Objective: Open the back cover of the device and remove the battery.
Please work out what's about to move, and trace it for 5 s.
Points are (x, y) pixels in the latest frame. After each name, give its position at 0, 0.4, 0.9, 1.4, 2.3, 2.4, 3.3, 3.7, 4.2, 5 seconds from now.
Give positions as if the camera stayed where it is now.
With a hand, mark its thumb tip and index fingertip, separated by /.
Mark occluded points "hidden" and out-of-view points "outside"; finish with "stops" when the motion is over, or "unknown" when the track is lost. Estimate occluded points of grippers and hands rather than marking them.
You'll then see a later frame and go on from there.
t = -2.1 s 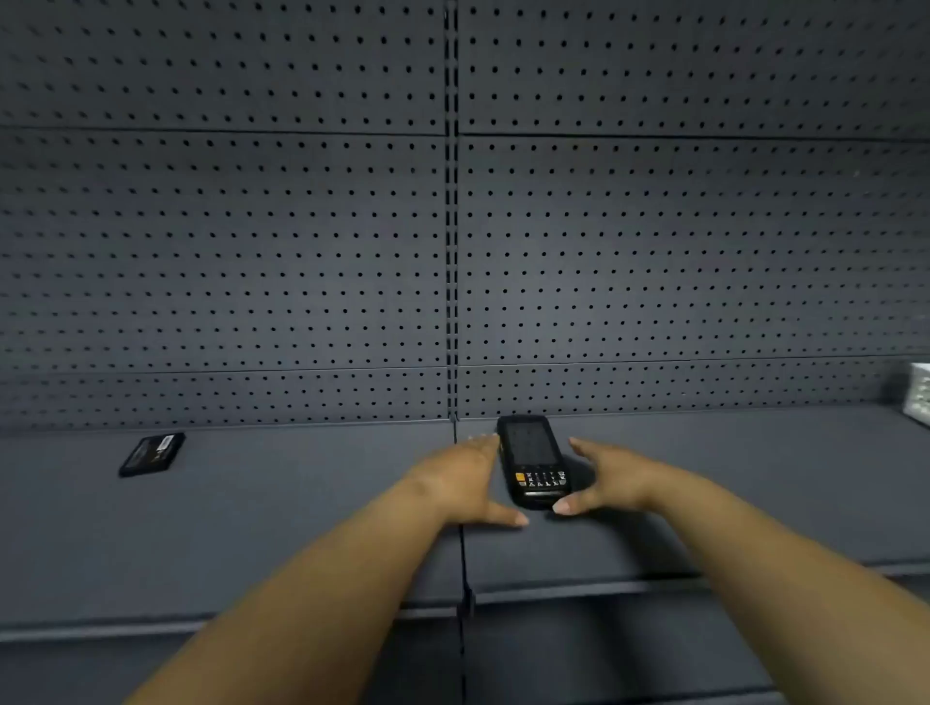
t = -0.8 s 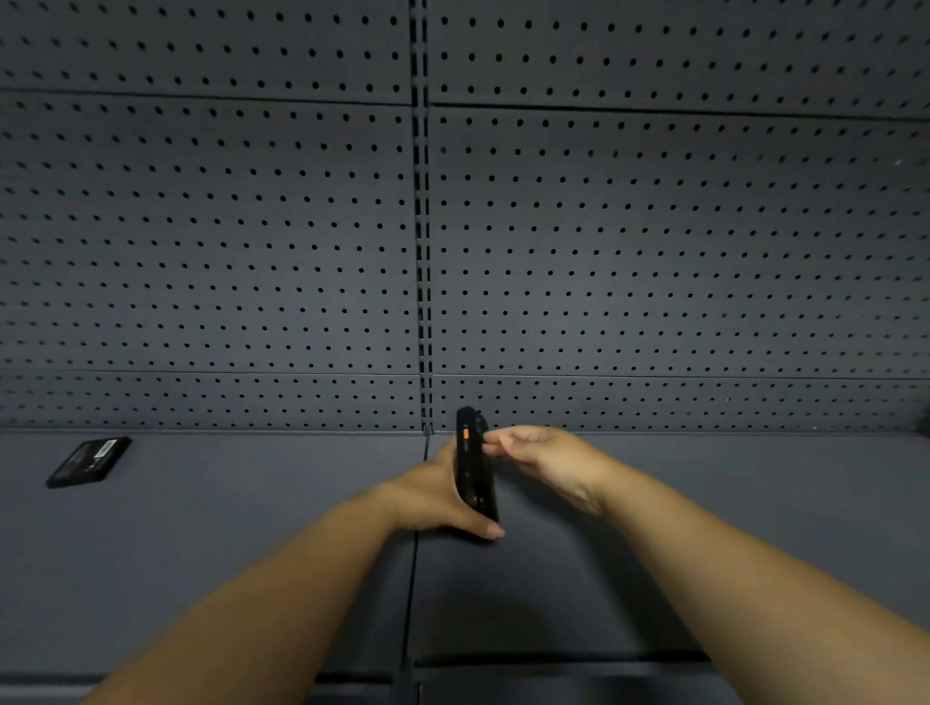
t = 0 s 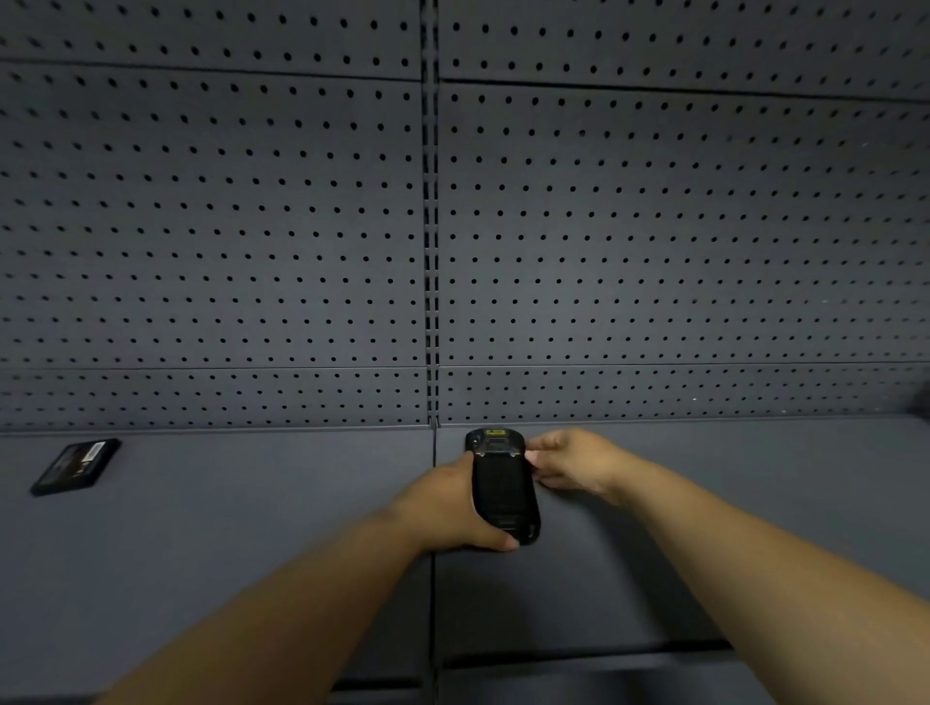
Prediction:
black back cover: (504, 488) (508, 489) (509, 489) (506, 488) (506, 491) (507, 491) (512, 474) (606, 489) (609, 497) (609, 497)
left hand: (515, 544)/(504, 466) (520, 543)/(508, 470) (516, 544)/(505, 474) (474, 446)/(471, 441) (456, 442)/(458, 441) (460, 443)/(459, 447) (495, 556)/(493, 434) (497, 539)/(484, 436) (500, 546)/(495, 445) (498, 539)/(486, 442)
right hand: (527, 456)/(516, 454) (527, 447)/(527, 452) (541, 439)/(533, 446) (510, 501)/(515, 468) (515, 516)/(518, 464) (515, 517)/(516, 466) (506, 453)/(509, 434) (604, 463)/(595, 460) (510, 508)/(503, 457) (506, 467)/(506, 467)

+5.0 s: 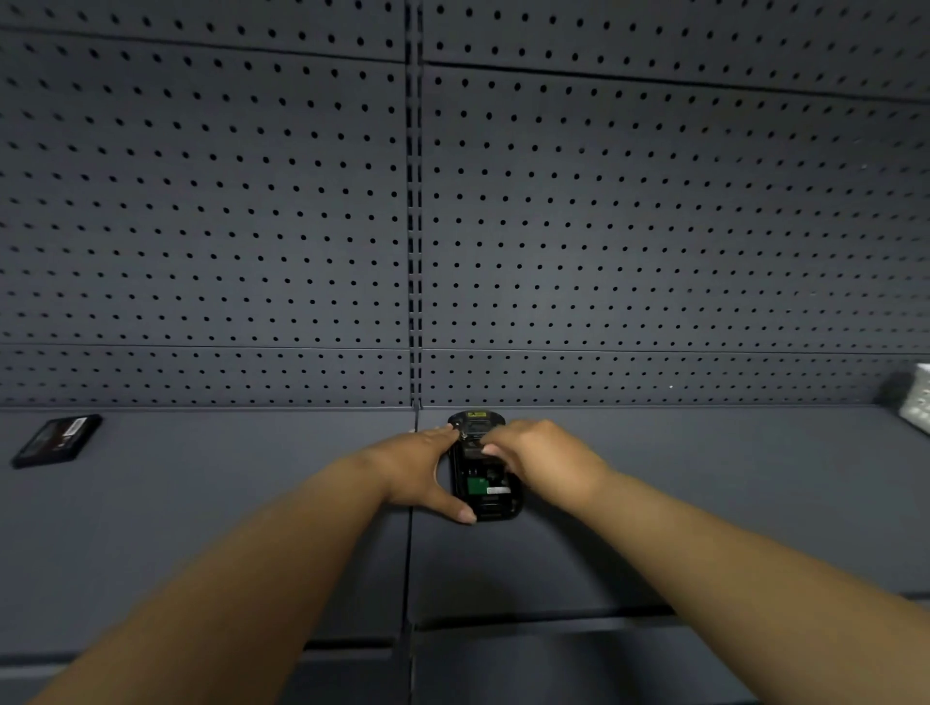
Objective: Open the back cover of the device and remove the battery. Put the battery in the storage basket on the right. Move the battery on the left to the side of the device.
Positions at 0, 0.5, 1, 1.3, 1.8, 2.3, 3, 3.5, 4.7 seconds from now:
black labeled battery: (484, 449) (544, 421) (608, 392) (740, 400) (919, 410) outside outside outside hidden
left hand: (473, 513)/(466, 422) (476, 518)/(462, 425) (514, 402)/(487, 388) (657, 397)/(613, 401) (816, 416)/(755, 416) (921, 414)/(852, 409) outside/(918, 421) outside/(910, 417) (579, 462)/(541, 436)
right hand: (482, 444)/(484, 445) (458, 438)/(499, 450) (591, 382)/(627, 408) (723, 391)/(739, 402) (895, 401)/(902, 409) outside outside outside (637, 468)/(632, 420)

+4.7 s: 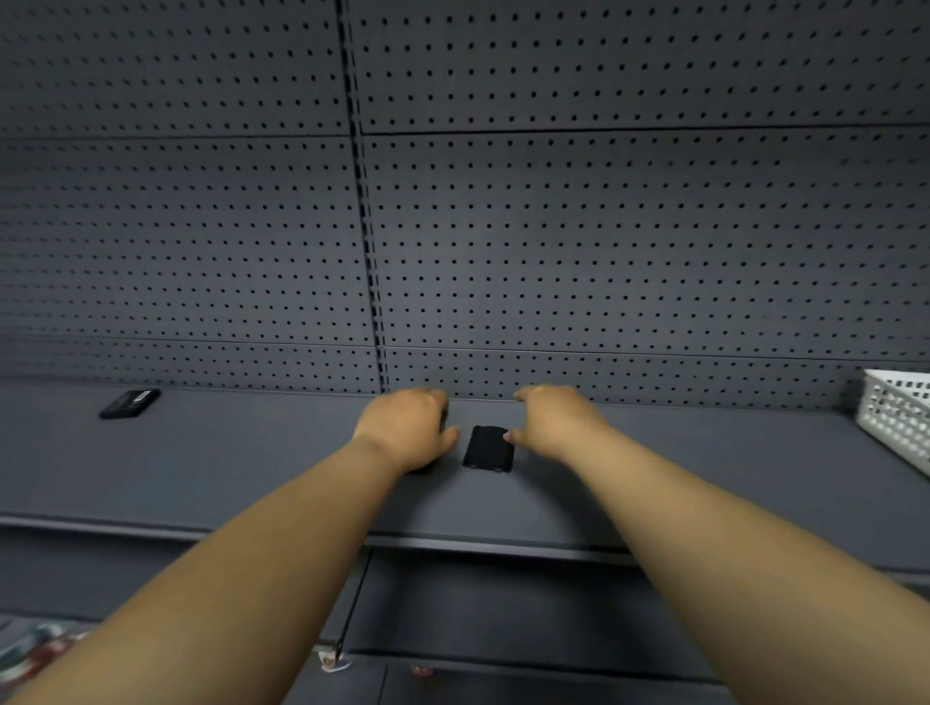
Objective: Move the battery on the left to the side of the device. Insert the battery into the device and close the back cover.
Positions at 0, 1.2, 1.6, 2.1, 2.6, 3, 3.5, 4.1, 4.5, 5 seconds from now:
black labeled battery: (131, 403) (131, 403) (131, 403) (131, 403) (131, 403) (131, 402) (120, 375) (137, 352) (226, 373) (291, 390)
left hand: (456, 422)/(439, 405) (213, 392)/(218, 370) (166, 407)/(178, 382) (90, 411)/(102, 388) (25, 396)/(45, 378) (14, 402)/(34, 388) (43, 369)/(59, 379) (110, 345)/(92, 352) (202, 366)/(184, 375) (259, 385)/(273, 383)
right hand: (507, 431)/(521, 398) (263, 402)/(297, 375) (227, 415)/(263, 386) (156, 414)/(195, 385) (77, 415)/(133, 396) (79, 410)/(130, 405) (79, 382)/(118, 378) (86, 366)/(136, 348) (223, 386)/(206, 381) (286, 402)/(274, 396)

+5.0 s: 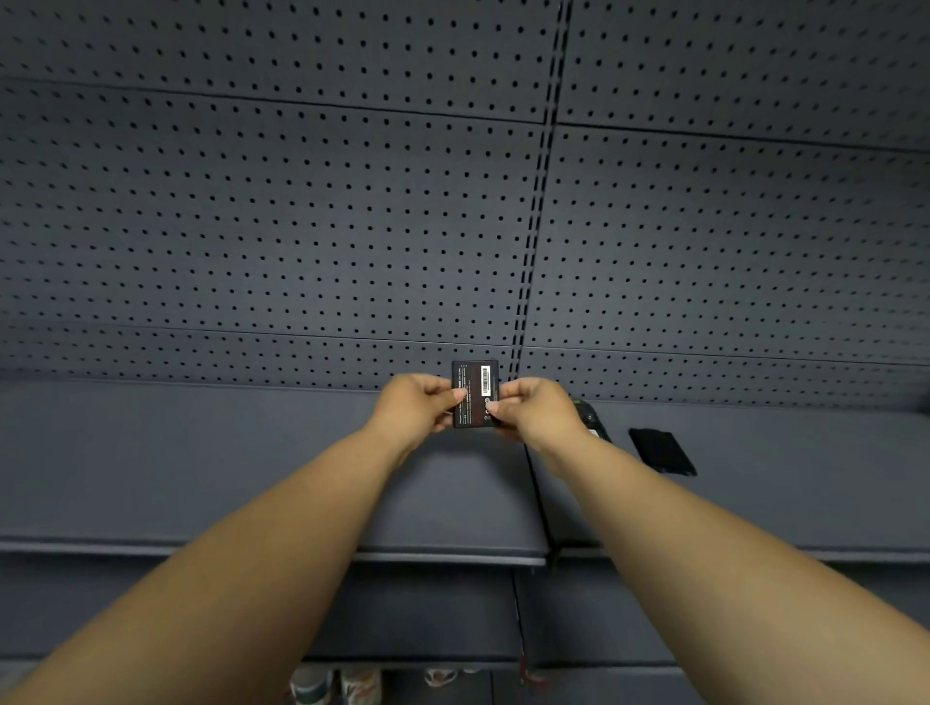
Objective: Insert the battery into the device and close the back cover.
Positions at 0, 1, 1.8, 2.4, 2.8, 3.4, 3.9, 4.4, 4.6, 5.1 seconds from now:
black labeled battery: (475, 394) (592, 401) (594, 432) (590, 427) (590, 430) (593, 434) (595, 428) (595, 435) stops
left hand: (461, 389)/(462, 387) (579, 402)/(573, 396) (578, 420)/(581, 430) (578, 415)/(575, 430) (582, 434)/(567, 419) (580, 449)/(575, 432) (579, 448)/(575, 449) (583, 479)/(578, 450) (584, 477)/(579, 452) (592, 454)/(575, 442)
right hand: (488, 407)/(487, 401) (605, 412)/(609, 404) (598, 441)/(590, 430) (600, 434)/(593, 426) (601, 439)/(594, 427) (604, 455)/(602, 442) (601, 452)/(602, 451) (608, 473)/(597, 449) (606, 465)/(599, 454) (645, 464)/(652, 436)

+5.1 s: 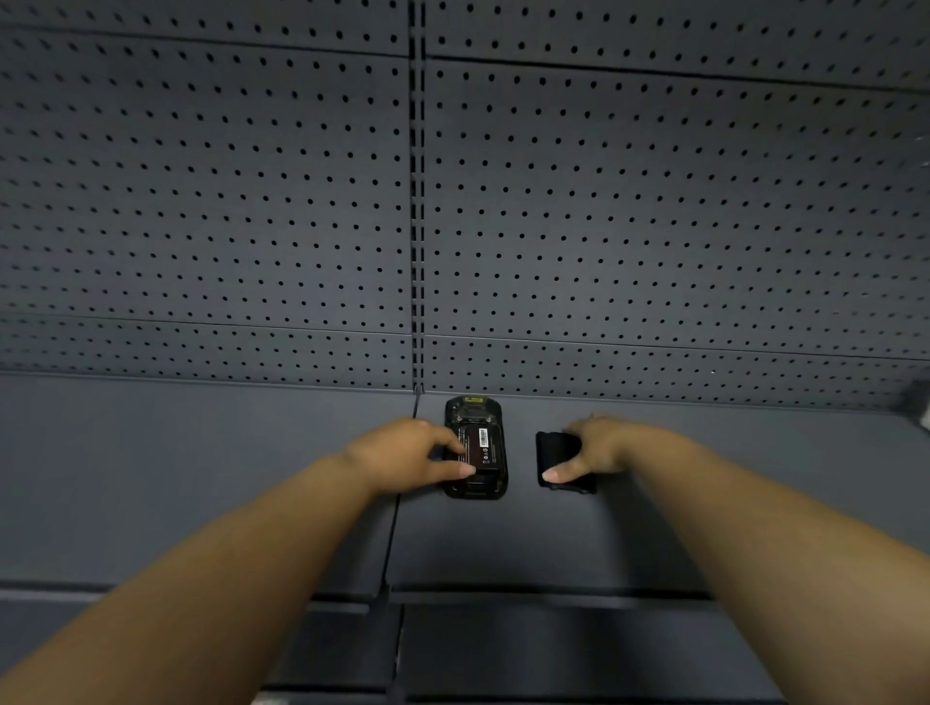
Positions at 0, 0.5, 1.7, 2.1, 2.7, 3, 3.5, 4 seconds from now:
black back cover: (564, 461) (504, 407) (474, 447) stops
left hand: (469, 468)/(462, 450) (465, 487)/(459, 426) (468, 494)/(486, 434) (466, 496)/(484, 438) (466, 498)/(484, 438) (460, 486)/(465, 409) stops
right hand: (541, 477)/(567, 440) (515, 382)/(510, 376) (481, 434)/(489, 419) (482, 431)/(487, 407) (479, 432)/(493, 422) stops

